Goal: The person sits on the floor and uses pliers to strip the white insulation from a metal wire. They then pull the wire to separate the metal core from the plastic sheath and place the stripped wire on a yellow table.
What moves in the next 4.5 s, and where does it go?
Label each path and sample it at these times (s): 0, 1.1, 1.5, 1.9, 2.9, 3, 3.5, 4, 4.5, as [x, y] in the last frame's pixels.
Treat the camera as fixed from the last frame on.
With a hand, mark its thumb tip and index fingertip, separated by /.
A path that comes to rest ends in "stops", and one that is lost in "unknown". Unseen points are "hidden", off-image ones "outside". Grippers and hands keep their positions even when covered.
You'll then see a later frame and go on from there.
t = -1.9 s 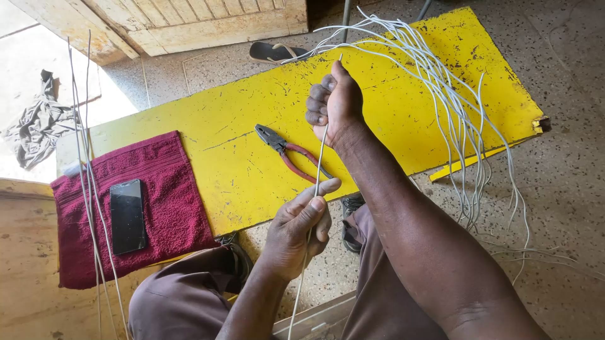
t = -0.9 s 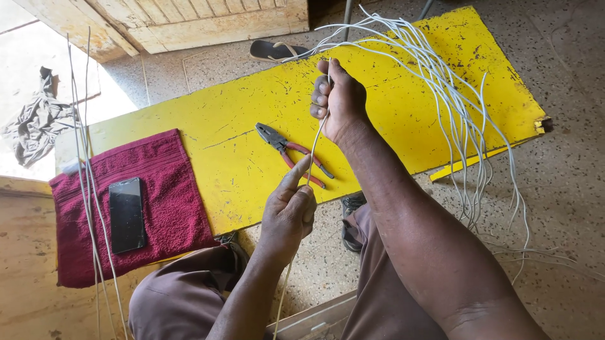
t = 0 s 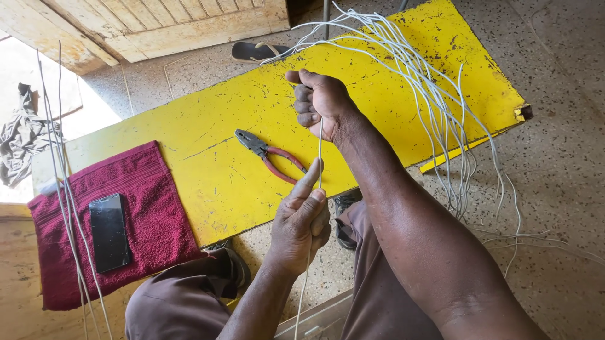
single long metal wire: [317, 203] [304, 201] [293, 199] [283, 204] [295, 204] [291, 204] [290, 205] [289, 207] [280, 206]
left hand: [323, 195]/[320, 160] [310, 190]/[305, 156] [299, 184]/[297, 160] [287, 169]/[297, 152] [303, 190]/[298, 153] [298, 187]/[291, 154] [293, 185]/[287, 150] [291, 185]/[284, 154] [284, 186]/[277, 153]
right hand: [302, 70]/[286, 76] [291, 66]/[288, 84] [312, 52]/[300, 90] [333, 57]/[316, 85] [287, 59]/[291, 92] [294, 67]/[289, 99] [281, 72]/[283, 104] [297, 63]/[285, 99] [287, 64]/[265, 102]

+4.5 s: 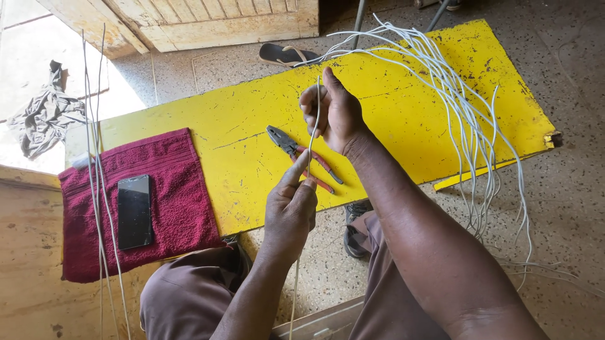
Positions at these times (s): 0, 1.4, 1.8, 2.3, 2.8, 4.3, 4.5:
single long metal wire: [305, 203] [313, 204] [320, 207] [326, 211] [317, 211] [286, 209] [287, 206]
left hand: [312, 184]/[308, 152] [319, 192]/[313, 163] [326, 197]/[319, 160] [331, 202]/[326, 163] [322, 201]/[319, 163] [290, 188]/[296, 150] [291, 190]/[295, 150]
right hand: [329, 67]/[302, 101] [334, 65]/[321, 99] [319, 72]/[321, 102] [301, 84]/[314, 108] [309, 75]/[307, 111] [286, 125]/[281, 123] [283, 125]/[282, 124]

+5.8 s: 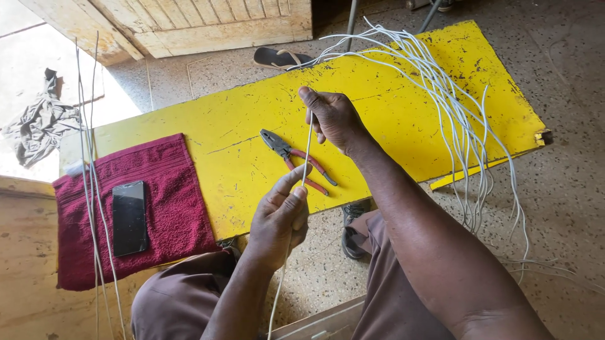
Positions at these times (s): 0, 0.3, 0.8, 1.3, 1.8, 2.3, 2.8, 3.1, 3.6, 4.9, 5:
single long metal wire: [297, 212] [282, 214] [283, 215] [284, 215] [284, 213] [283, 214] [278, 217] [255, 230] [242, 236] [232, 239] [232, 240]
red-handled pliers: [293, 157] [293, 157] [293, 157] [293, 157] [293, 157] [293, 157] [293, 157] [293, 157] [301, 139] [282, 143] [281, 145]
left hand: [301, 194]/[309, 167] [287, 182]/[299, 156] [291, 185]/[295, 161] [290, 191]/[293, 167] [290, 188]/[295, 163] [289, 187]/[297, 165] [282, 184]/[295, 160] [263, 164]/[271, 148] [243, 161]/[259, 150] [235, 160]/[246, 153] [235, 161]/[247, 154]
right hand: [303, 89]/[306, 120] [291, 111]/[286, 112] [289, 117]/[291, 118] [287, 123]/[289, 125] [288, 116]/[288, 116] [309, 92]/[292, 108] [293, 112]/[284, 129] [283, 157]/[304, 145] [310, 151]/[311, 148] [288, 155]/[311, 162] [288, 156]/[312, 163]

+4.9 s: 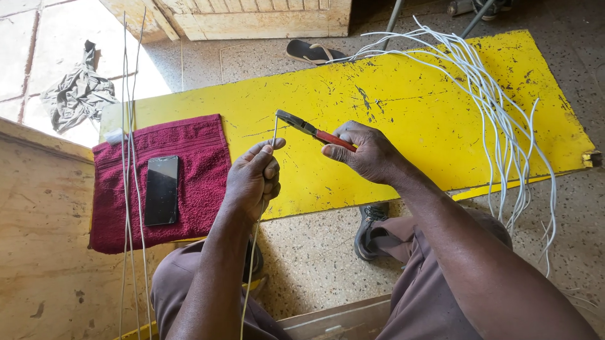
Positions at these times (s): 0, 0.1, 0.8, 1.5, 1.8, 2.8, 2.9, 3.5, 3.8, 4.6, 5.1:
red-handled pliers: [320, 135] [319, 138] [318, 140] [321, 143] [319, 144] [326, 143] [328, 146] [324, 143] [322, 145] [335, 142] [329, 140]
left hand: [270, 148]/[281, 141] [270, 149]/[282, 142] [272, 148]/[283, 138] [273, 149]/[285, 139] [271, 149]/[283, 140] [280, 153]/[291, 157] [282, 154]/[293, 160] [276, 152]/[291, 147] [274, 149]/[287, 146] [281, 153]/[295, 148] [283, 155]/[298, 152]
right hand: [323, 148]/[344, 158] [323, 150]/[345, 159] [327, 147]/[339, 164] [330, 153]/[348, 169] [329, 149]/[337, 166] [333, 156]/[352, 160] [334, 157]/[352, 161] [332, 148]/[346, 168] [328, 139]/[332, 163] [341, 141]/[352, 165] [337, 149]/[356, 162]

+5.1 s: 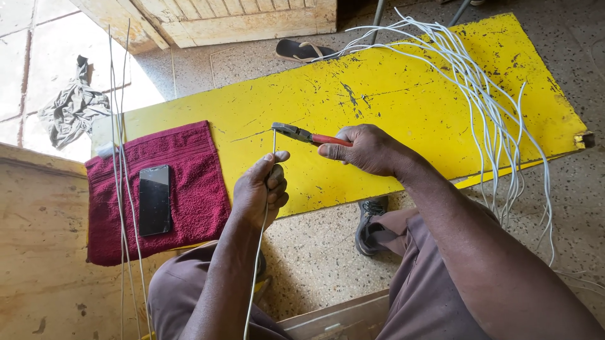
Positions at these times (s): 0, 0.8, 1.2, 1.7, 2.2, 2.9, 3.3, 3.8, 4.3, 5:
single long metal wire: [262, 231] [265, 231] [297, 225] [330, 213] [336, 214] [325, 212] [321, 209] [337, 210] stops
left hand: [271, 158]/[286, 154] [263, 154]/[277, 143] [293, 161]/[307, 158] [335, 189]/[346, 170] [343, 192]/[346, 167] [348, 167]/[356, 167] [336, 167]/[346, 166] [343, 187]/[358, 168] [348, 173]/[352, 146] [347, 181]/[346, 152]
right hand: [324, 148]/[344, 160] [317, 129]/[327, 133] [319, 98]/[307, 112] [363, 76]/[347, 72] [351, 79]/[334, 75] [353, 78]/[338, 76] [362, 73]/[347, 68] [384, 66]/[368, 55] [359, 70]/[345, 62] [340, 77]/[327, 78]

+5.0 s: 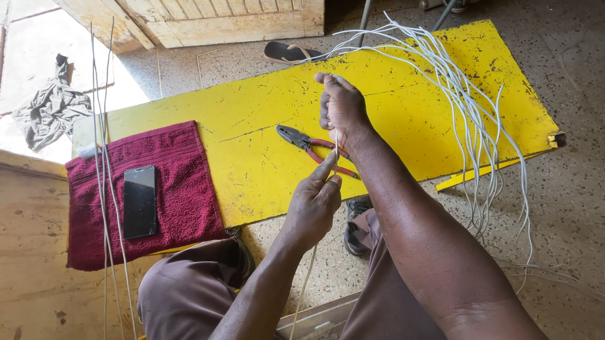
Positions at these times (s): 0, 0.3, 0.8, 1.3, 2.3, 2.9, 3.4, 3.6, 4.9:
single long metal wire: [325, 208] [313, 199] [240, 175] [193, 83] [235, 119] [242, 124] [236, 136] [244, 139] [292, 201]
left hand: [336, 179]/[335, 151] [317, 171]/[321, 144] [234, 107]/[242, 90] outside [167, 33]/[190, 67] [180, 33]/[203, 61] [168, 49]/[190, 82] [162, 49]/[190, 74] [226, 123]/[253, 143]
right hand: [329, 78]/[316, 78] [334, 65]/[312, 69] [237, 203]/[237, 229] [222, 131]/[204, 134] [258, 158]/[241, 129] [264, 166]/[245, 129] [265, 173]/[246, 149] [276, 178]/[259, 152] [321, 249]/[298, 214]

